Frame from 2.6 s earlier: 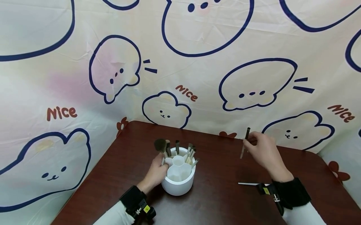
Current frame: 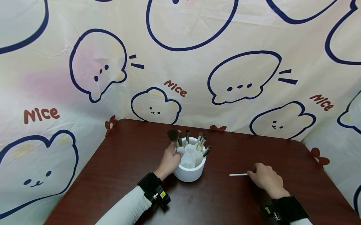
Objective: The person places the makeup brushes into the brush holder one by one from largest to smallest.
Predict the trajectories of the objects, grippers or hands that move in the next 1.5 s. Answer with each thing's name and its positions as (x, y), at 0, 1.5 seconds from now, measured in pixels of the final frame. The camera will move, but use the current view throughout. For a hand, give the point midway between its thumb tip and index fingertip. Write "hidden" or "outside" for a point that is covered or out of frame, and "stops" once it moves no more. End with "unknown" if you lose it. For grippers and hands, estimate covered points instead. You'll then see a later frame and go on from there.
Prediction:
thin white makeup brush: (245, 174) (217, 151)
white round brush holder: (190, 162) (198, 164)
left hand: (185, 146) (194, 148)
right hand: (256, 172) (222, 152)

